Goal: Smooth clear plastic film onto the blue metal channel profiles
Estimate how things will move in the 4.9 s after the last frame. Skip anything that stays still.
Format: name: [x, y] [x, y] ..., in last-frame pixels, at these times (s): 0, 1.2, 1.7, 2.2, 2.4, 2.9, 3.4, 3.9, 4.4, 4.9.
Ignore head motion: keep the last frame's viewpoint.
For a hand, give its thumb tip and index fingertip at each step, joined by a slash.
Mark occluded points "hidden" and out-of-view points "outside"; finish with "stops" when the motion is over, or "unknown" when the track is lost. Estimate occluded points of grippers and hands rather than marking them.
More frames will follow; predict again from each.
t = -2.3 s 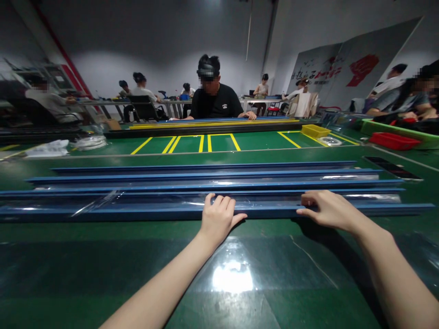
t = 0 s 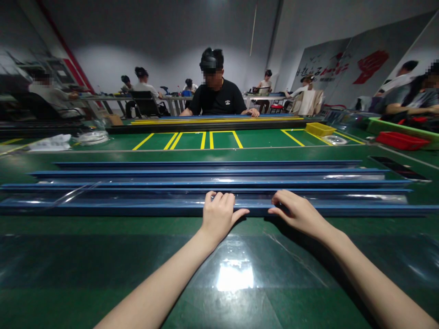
long blue metal channel lined with clear film: [213, 203] [213, 203] [215, 202] [230, 200] stops
left hand: [249, 212]/[233, 206] [248, 211]/[234, 209] [247, 212]/[243, 202] [247, 210]/[239, 197] [245, 210]/[238, 197] [246, 209]/[233, 208] [246, 209]/[232, 209] [246, 209]/[233, 207] [246, 208]/[232, 205] [245, 208]/[235, 201]
right hand: [271, 209]/[275, 208] [263, 212]/[260, 206] [267, 207]/[269, 211] [301, 203]/[302, 205] [291, 206]/[294, 203] [275, 210]/[277, 207] [274, 209]/[277, 207] [271, 208]/[273, 204] [271, 207]/[277, 207] [274, 205]/[278, 207]

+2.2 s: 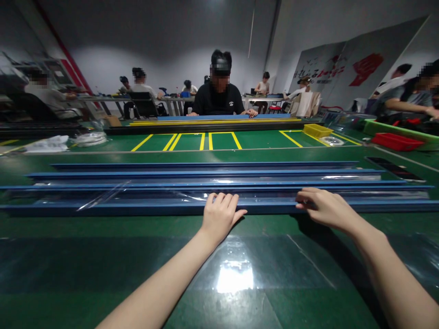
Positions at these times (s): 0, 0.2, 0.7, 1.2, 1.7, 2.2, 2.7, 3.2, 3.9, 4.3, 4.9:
long blue metal channel lined with clear film: [230, 201] [230, 201] [228, 202] [228, 202] [228, 202] [228, 202] [230, 201] [251, 200] stops
left hand: [246, 211]/[238, 198] [245, 211]/[237, 198] [245, 210]/[233, 209] [246, 210]/[232, 210] [246, 210]/[232, 208] [245, 209]/[231, 206] [245, 209]/[235, 202] [244, 210]/[235, 199] [245, 209]/[232, 207] stops
right hand: [300, 204]/[301, 206] [290, 207]/[294, 204] [274, 210]/[276, 208] [273, 209]/[277, 208] [271, 209]/[272, 205] [270, 208]/[277, 208] [273, 206]/[278, 208] [302, 204]/[308, 204] [275, 209]/[279, 204] [273, 208]/[279, 209] [275, 207]/[274, 206]

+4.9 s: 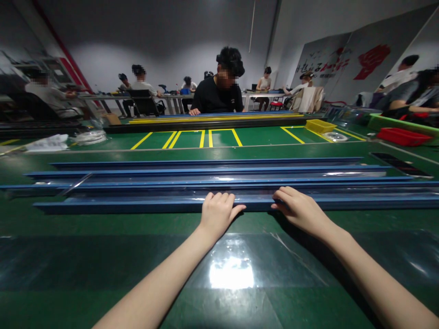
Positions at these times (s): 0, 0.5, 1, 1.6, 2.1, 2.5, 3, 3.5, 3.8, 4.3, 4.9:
long blue metal channel lined with clear film: [252, 198] [252, 198] [253, 199] [268, 197] [269, 197] [269, 198] [269, 198] [269, 198] [269, 198] [275, 197] [289, 197]
left hand: [245, 207]/[231, 206] [245, 207]/[231, 202] [244, 207]/[230, 202] [244, 209]/[236, 196] [244, 208]/[234, 198] [244, 208]/[233, 202] [244, 207]/[232, 205] [244, 208]/[231, 206] [244, 208]/[232, 205] [243, 208]/[238, 197] [243, 206]/[232, 200]
right hand: [275, 204]/[275, 204] [274, 203]/[278, 203] [274, 204]/[278, 203] [299, 202]/[301, 203] [279, 208]/[288, 202] [268, 204]/[271, 204] [268, 203]/[271, 204] [267, 203]/[271, 204] [267, 204]/[270, 204] [271, 202]/[274, 204] [287, 201]/[292, 203]

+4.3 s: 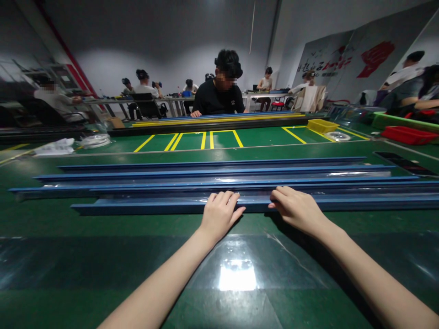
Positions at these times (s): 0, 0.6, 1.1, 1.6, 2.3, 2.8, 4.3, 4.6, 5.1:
long blue metal channel lined with clear film: [276, 198] [288, 197] stops
left hand: [244, 209]/[239, 198] [244, 207]/[233, 201] stops
right hand: [272, 203]/[275, 205] [289, 202]/[294, 203] [265, 207]/[270, 207] stops

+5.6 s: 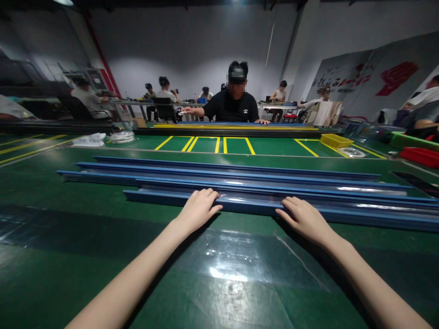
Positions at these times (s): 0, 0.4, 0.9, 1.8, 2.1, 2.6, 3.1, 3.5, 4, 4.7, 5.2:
long blue metal channel lined with clear film: [295, 207] [295, 207] [295, 207] [295, 207] [286, 207] [283, 212] [265, 211] [245, 207] stops
left hand: [222, 206]/[220, 200] [198, 201]/[190, 200] [199, 201]/[190, 200] [195, 201]/[188, 198] [196, 203]/[188, 200] [193, 199]/[189, 204] [169, 193]/[169, 203] [157, 191]/[160, 200] [145, 190]/[148, 197] [136, 190]/[138, 191] [193, 195]/[197, 187]
right hand: [278, 211]/[281, 211] [274, 210]/[276, 211] [233, 206]/[239, 207] [220, 204]/[225, 207] [221, 206]/[229, 210] [235, 212]/[239, 216] [209, 211]/[213, 212] [191, 211]/[197, 210] [169, 209]/[178, 209] [158, 205]/[156, 193] [274, 195]/[274, 195]

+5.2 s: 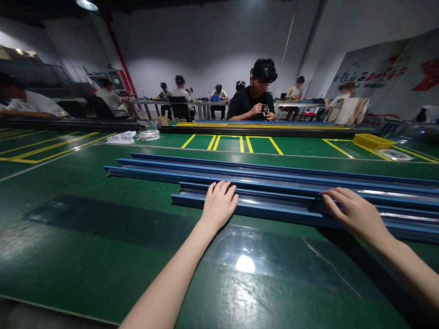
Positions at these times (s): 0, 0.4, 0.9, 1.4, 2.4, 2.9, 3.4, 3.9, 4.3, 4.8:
long blue metal channel lined with clear film: [326, 215] [341, 216] [363, 218] [321, 216] [274, 211] [272, 208] [268, 203] [263, 196] [263, 191] [261, 188]
left hand: [236, 194]/[236, 187] [236, 196]/[238, 188] [265, 196]/[257, 195] [299, 203]/[290, 203] [241, 193]/[239, 190] [253, 195]/[250, 190] [251, 190]/[247, 181] [248, 185]/[244, 181] [241, 179]/[238, 175] [237, 175]/[235, 173]
right hand: [324, 199]/[320, 198] [350, 205]/[344, 204] [353, 202]/[342, 203] [315, 201]/[309, 207] [360, 204]/[353, 209] [358, 203]/[353, 209] [343, 197]/[337, 190] [336, 191]/[333, 192] [326, 186]/[325, 187] [320, 183]/[317, 184]

